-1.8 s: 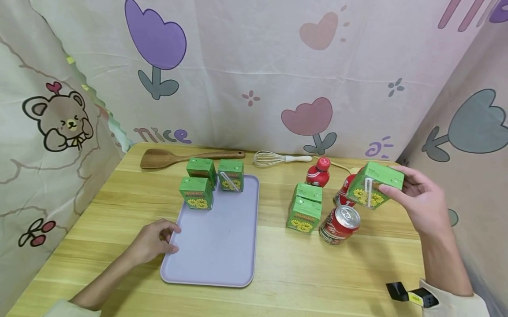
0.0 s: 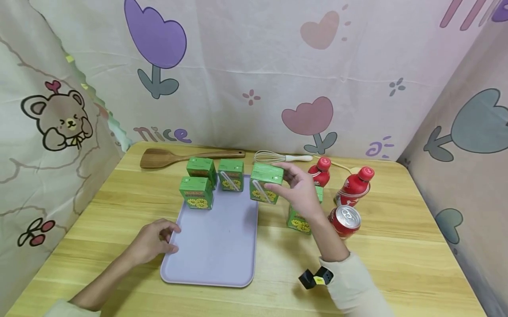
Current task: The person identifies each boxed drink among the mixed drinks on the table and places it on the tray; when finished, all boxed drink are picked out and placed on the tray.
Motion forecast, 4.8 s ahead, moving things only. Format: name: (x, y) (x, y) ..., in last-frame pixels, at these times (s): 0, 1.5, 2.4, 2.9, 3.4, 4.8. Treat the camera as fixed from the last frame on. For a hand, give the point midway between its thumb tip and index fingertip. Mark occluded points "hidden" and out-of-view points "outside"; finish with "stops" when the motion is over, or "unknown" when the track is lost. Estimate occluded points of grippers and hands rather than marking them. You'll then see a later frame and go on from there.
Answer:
green drink carton with straw: (266, 183) (226, 194) stops
right hand: (264, 176) (221, 188) (239, 187) (275, 198) (301, 209) (296, 211)

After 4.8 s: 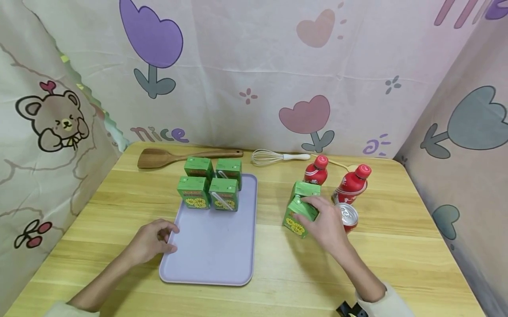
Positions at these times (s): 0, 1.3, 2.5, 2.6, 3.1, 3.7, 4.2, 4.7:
green drink carton: (300, 217) (296, 214) (257, 209) (252, 209) (227, 212) (200, 216) (191, 216) (186, 215)
right hand: (293, 210) (292, 206) (247, 201) (241, 202) (213, 206) (187, 212) (177, 213) (173, 209)

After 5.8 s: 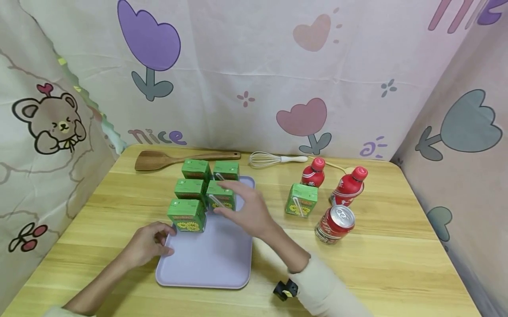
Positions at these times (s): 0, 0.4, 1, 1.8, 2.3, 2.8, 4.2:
green drink carton with straw: (301, 201) (301, 201) (299, 200) (298, 204) (298, 203) (295, 204) (252, 215)
right hand: (209, 198) (256, 186) (289, 191) (292, 198) (293, 197) (291, 194) (242, 208)

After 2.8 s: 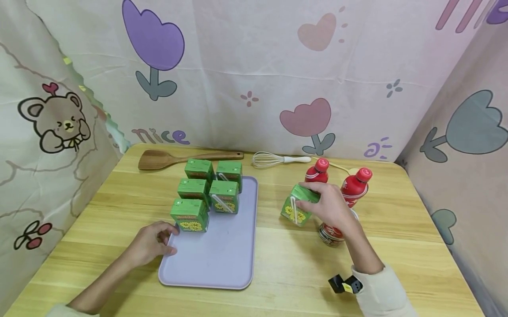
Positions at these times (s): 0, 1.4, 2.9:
green drink carton with straw: (299, 205) (257, 216) hidden
right hand: (294, 195) (245, 209) unknown

